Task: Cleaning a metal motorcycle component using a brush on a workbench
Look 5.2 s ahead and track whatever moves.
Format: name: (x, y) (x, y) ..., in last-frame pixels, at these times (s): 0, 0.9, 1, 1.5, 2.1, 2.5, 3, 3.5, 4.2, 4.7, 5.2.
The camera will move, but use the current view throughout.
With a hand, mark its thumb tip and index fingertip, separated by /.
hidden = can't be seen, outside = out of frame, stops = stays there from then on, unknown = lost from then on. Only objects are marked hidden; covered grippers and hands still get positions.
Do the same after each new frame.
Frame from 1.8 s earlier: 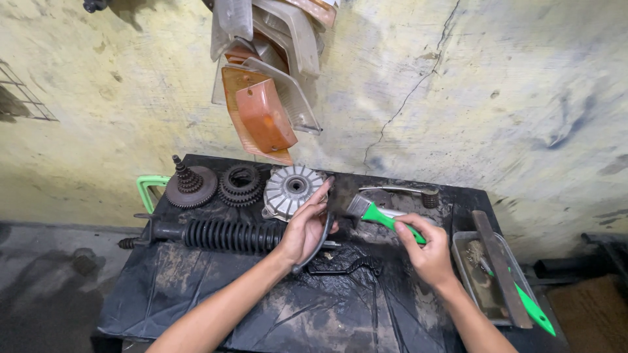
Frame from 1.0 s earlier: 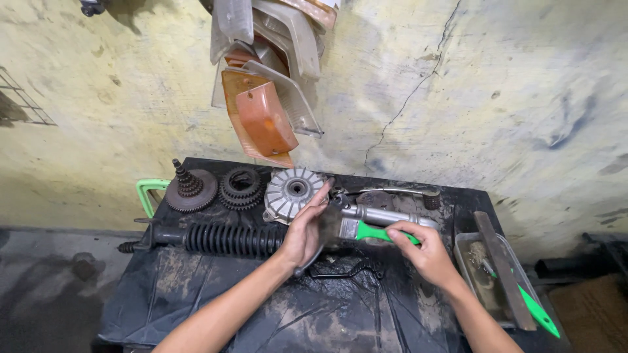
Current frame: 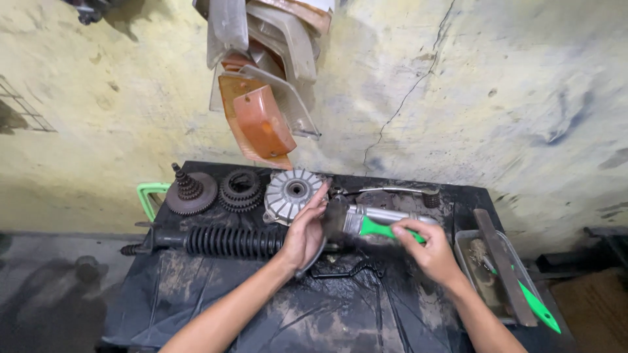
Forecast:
green-handled paintbrush: (371, 227) (375, 214) (370, 231) (375, 213) (371, 222) (370, 221) (372, 224) (374, 219) (368, 222) (375, 215) (373, 212)
right hand: (395, 229)/(389, 229) (400, 221)/(392, 224) (392, 228)/(386, 232) (401, 221)/(392, 221) (396, 224)/(387, 227) (396, 222)/(387, 224) (396, 225)/(391, 229) (398, 224)/(390, 230) (394, 223)/(386, 219) (399, 222)/(393, 205) (389, 230)/(384, 211)

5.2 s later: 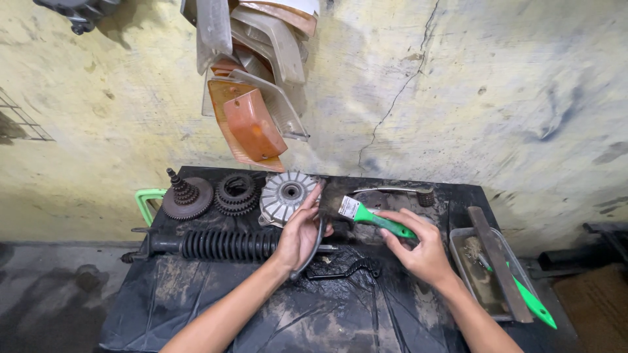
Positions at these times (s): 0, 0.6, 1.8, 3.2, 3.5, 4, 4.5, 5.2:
green-handled paintbrush: (365, 215) (368, 223) (364, 225) (370, 222) (373, 217) (380, 211) (347, 272) (351, 262)
right hand: (382, 232)/(376, 213) (385, 235)/(380, 221) (382, 236)/(376, 222) (397, 228)/(388, 220) (402, 220)/(389, 212) (412, 214)/(398, 208) (368, 258)/(361, 266) (379, 250)/(368, 255)

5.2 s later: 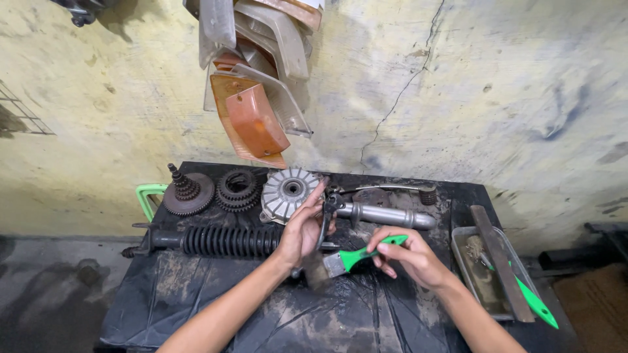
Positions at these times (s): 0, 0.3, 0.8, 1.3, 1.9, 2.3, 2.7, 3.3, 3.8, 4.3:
green-handled paintbrush: (352, 258) (369, 225) (367, 228) (360, 242) (358, 245) (360, 250) (383, 207) (348, 265) (387, 209) (343, 266)
curved dark metal motorcycle lever: (323, 231) (318, 241) (317, 246) (325, 226) (326, 226) (323, 230) stops
left hand: (319, 206)/(325, 180) (318, 205)/(324, 177) (317, 206)/(323, 178) (320, 207)/(325, 180) (321, 207)/(326, 180) (322, 208)/(334, 191) stops
right hand: (381, 247)/(370, 251) (402, 222)/(388, 220) (400, 225)/(388, 224) (393, 235)/(380, 237) (387, 234)/(377, 236) (387, 240)/(379, 242) (417, 213)/(404, 208) (374, 253)/(364, 257) (421, 212)/(408, 209) (371, 258)/(360, 262)

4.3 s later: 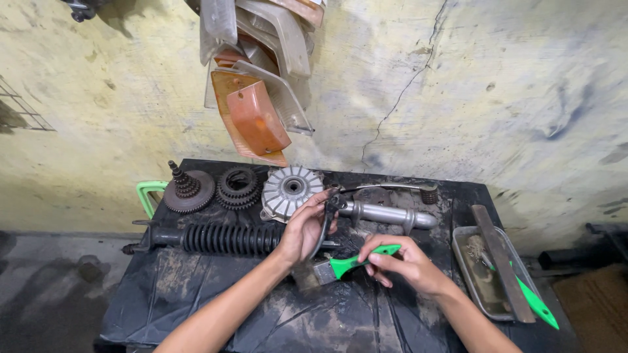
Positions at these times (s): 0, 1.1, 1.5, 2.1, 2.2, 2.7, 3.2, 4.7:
green-handled paintbrush: (343, 265) (346, 264) (368, 234) (363, 238) (352, 253) (378, 218) (375, 220) (384, 208)
right hand: (372, 256)/(361, 261) (375, 254)/(364, 258) (405, 229)/(391, 230) (396, 231)/(383, 233) (382, 244)/(370, 248) (412, 219)/(398, 218) (410, 220)/(398, 218) (419, 210)/(406, 206)

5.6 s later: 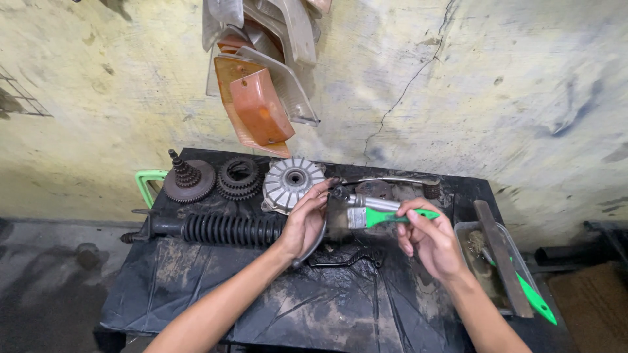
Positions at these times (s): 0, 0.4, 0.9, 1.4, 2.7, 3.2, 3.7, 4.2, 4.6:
green-handled paintbrush: (378, 217) (386, 204) (348, 255) (381, 206) (378, 215) (384, 209) (348, 254) (386, 203) (367, 222)
right hand: (412, 214)/(399, 214) (421, 207)/(408, 204) (374, 247)/(367, 251) (415, 210)/(402, 206) (413, 215)/(398, 214) (420, 211)/(406, 210) (375, 246)/(366, 251) (420, 210)/(409, 206) (401, 224)/(389, 222)

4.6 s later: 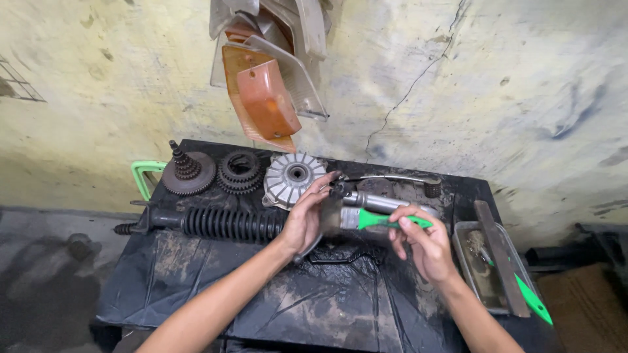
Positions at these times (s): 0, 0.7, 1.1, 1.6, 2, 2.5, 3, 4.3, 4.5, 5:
green-handled paintbrush: (371, 220) (384, 204) (388, 203) (390, 200) (366, 229) (382, 206) (359, 240) (395, 201) (385, 206) (393, 198)
curved dark metal motorcycle lever: (322, 230) (328, 217) (329, 217) (329, 218) (332, 211) (327, 220) stops
right hand: (405, 222)/(392, 220) (420, 211)/(406, 206) (425, 209)/(410, 205) (426, 207)/(412, 203) (399, 223)/(386, 223) (418, 209)/(405, 207) (390, 234)/(380, 237) (434, 204)/(420, 202) (423, 210)/(409, 210) (431, 205)/(417, 201)

